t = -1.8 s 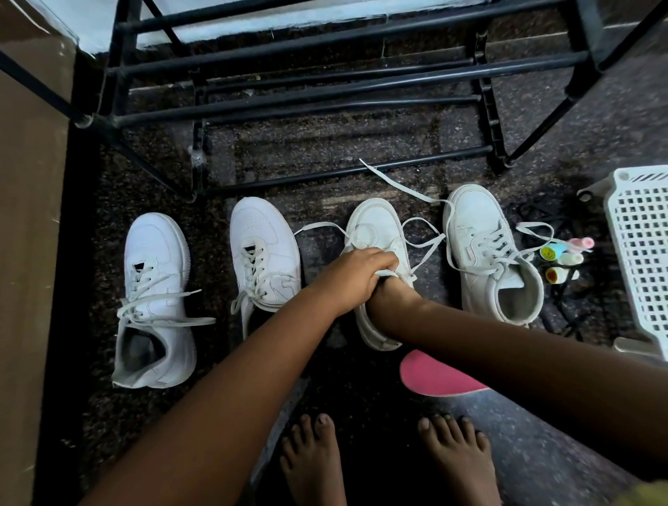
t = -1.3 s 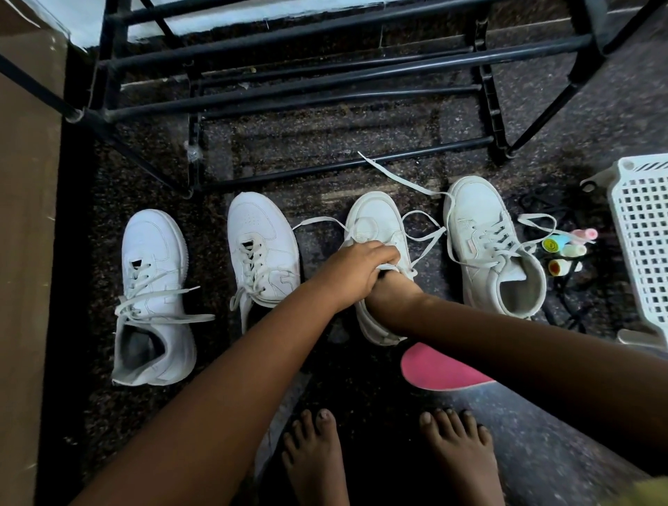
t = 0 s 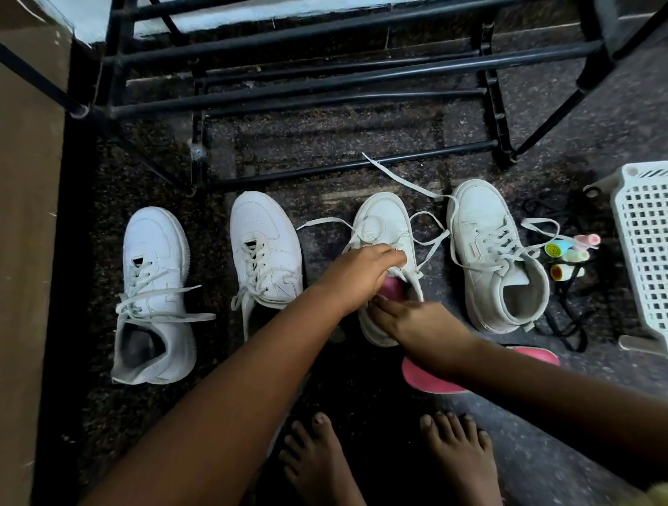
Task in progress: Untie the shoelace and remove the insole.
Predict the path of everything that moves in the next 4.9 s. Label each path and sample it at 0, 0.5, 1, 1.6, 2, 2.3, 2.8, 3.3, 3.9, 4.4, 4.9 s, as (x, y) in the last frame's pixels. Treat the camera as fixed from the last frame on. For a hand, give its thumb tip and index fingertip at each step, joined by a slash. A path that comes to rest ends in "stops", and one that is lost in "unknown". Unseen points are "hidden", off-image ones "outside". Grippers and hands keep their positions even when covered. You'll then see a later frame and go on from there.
pink insole: (390, 290) (372, 331) (344, 397) (334, 396) stops
white shoelace: (257, 275) (257, 275) (257, 275) (257, 275) (259, 278) (262, 281) (261, 279) (257, 269) (258, 271) (249, 264) (257, 267)
left hand: (382, 271)/(399, 264) (399, 258)/(394, 258) (282, 412)/(283, 394) (243, 379)/(248, 376) (246, 296)/(256, 277) (249, 291)/(254, 280) (238, 288)/(251, 278) (303, 420)/(309, 402) (244, 292)/(255, 275) (255, 291)/(245, 258) (241, 266)/(245, 264)

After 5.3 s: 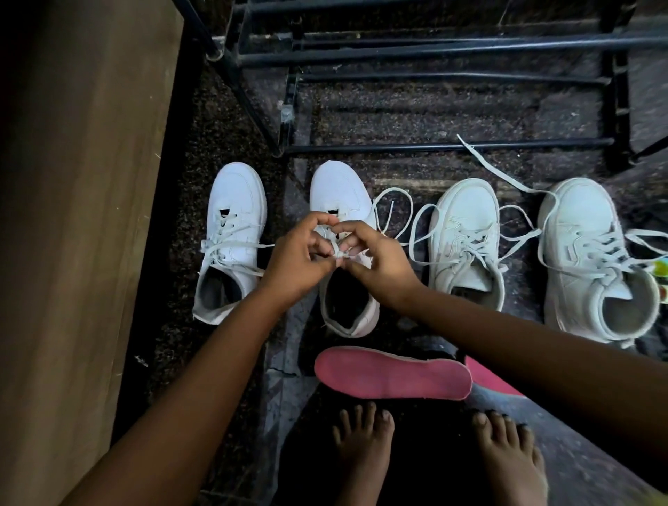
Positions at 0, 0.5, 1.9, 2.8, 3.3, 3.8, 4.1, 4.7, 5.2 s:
dark grey insole: (347, 299) (347, 299) (347, 299) (347, 299) (347, 299) (347, 299) (347, 299) (330, 290) (335, 287)
left hand: (339, 259)/(340, 222) (322, 247)/(322, 226) (296, 214)/(303, 212) (314, 298)/(310, 303) stops
right hand: (341, 262)/(332, 233) (340, 258)/(335, 209) (395, 225)/(373, 224) (330, 295)/(332, 299) (325, 297)/(322, 293) (319, 307)/(331, 300) (331, 304)/(335, 298) (341, 306)/(344, 306) (340, 331)/(339, 311)

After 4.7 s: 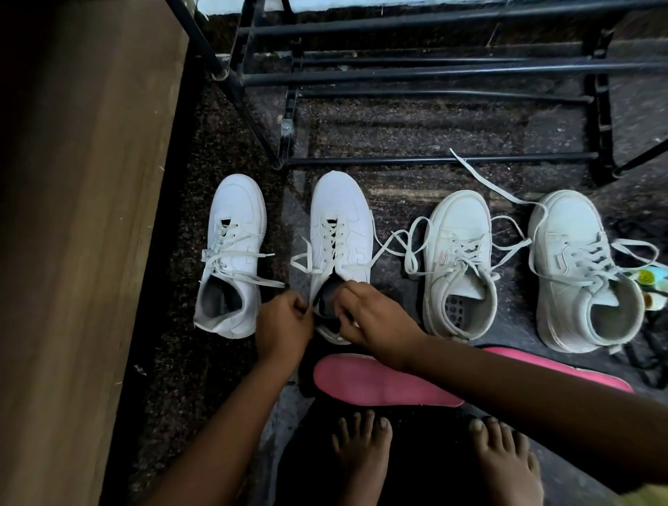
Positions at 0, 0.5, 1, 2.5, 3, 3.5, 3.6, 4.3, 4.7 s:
dark grey insole: (329, 298) (334, 295) (338, 301) (334, 352) (307, 422) (330, 389) (333, 384) (326, 375) (326, 375)
left hand: (308, 309)/(308, 314) (310, 307)/(309, 314) (304, 310)/(308, 314) (300, 303)/(304, 309) (300, 307)/(307, 333) (255, 364)/(256, 360) (257, 362)/(257, 357) (192, 271)/(183, 264) (222, 245)/(215, 251)
right hand: (339, 314)/(343, 314) (338, 339)/(337, 319) (340, 343)/(335, 336) (319, 389)/(321, 396) (471, 437)/(471, 400) (418, 409)/(418, 408) (417, 403)/(425, 411) (392, 405)/(402, 413) (381, 405)/(392, 412)

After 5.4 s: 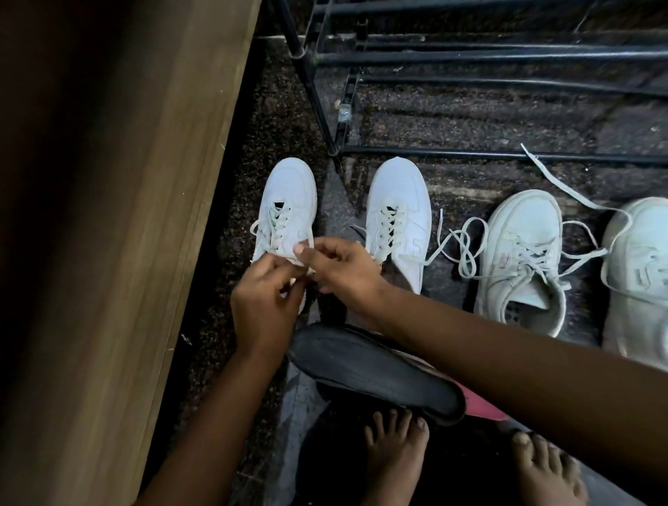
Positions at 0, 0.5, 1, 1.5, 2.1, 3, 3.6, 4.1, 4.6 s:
white shoelace: (278, 240) (277, 256) (279, 258) (314, 255) (283, 259) (273, 253) (269, 249) (263, 238) (274, 239)
left hand: (306, 274)/(305, 272) (257, 248)/(260, 242) (276, 232)/(269, 234) (307, 213)/(320, 228) (262, 246)/(268, 236) (264, 251)/(267, 245) (250, 233)/(259, 238) (243, 161)/(260, 175) (265, 209)/(270, 196)
right hand: (294, 248)/(295, 261) (335, 340)/(326, 367) (344, 377)/(340, 428) (361, 357)/(352, 373) (353, 354)/(350, 357) (350, 346)/(337, 322) (357, 356)/(341, 334) (351, 357)/(338, 334) (353, 358)/(344, 341)

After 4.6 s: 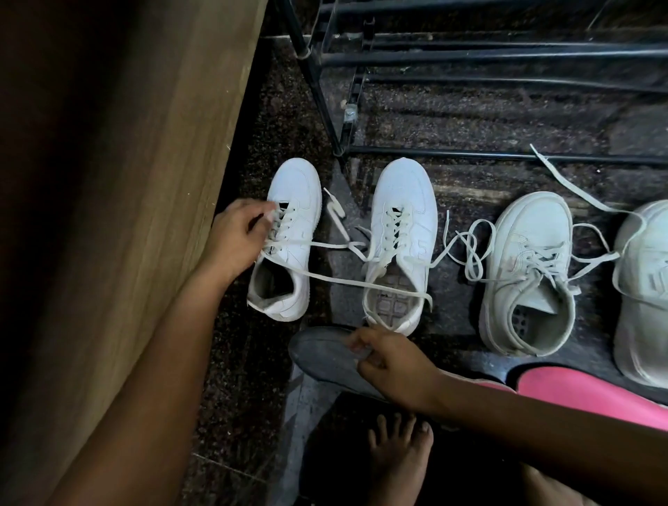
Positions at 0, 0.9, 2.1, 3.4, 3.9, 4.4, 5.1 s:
white shoelace: (278, 240) (297, 245) (277, 237) (287, 233) stops
left hand: (268, 210)/(274, 197) (354, 271)/(364, 266) (244, 236)/(247, 239) (262, 287)/(265, 284) unknown
right hand: (355, 361)/(347, 343) (337, 320)/(338, 282) (325, 334)/(301, 304) unknown

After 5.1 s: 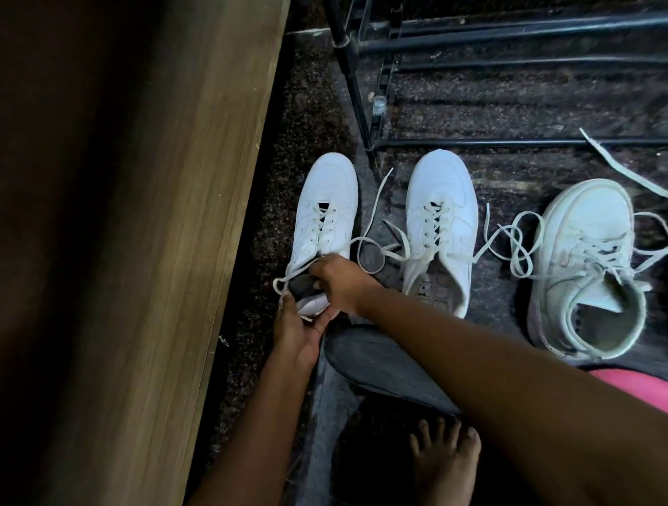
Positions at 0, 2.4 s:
dark grey insole: (304, 285) (314, 389)
left hand: (292, 285)/(308, 281) (278, 355)/(288, 351)
right hand: (321, 278)/(314, 272) (355, 418)/(376, 416)

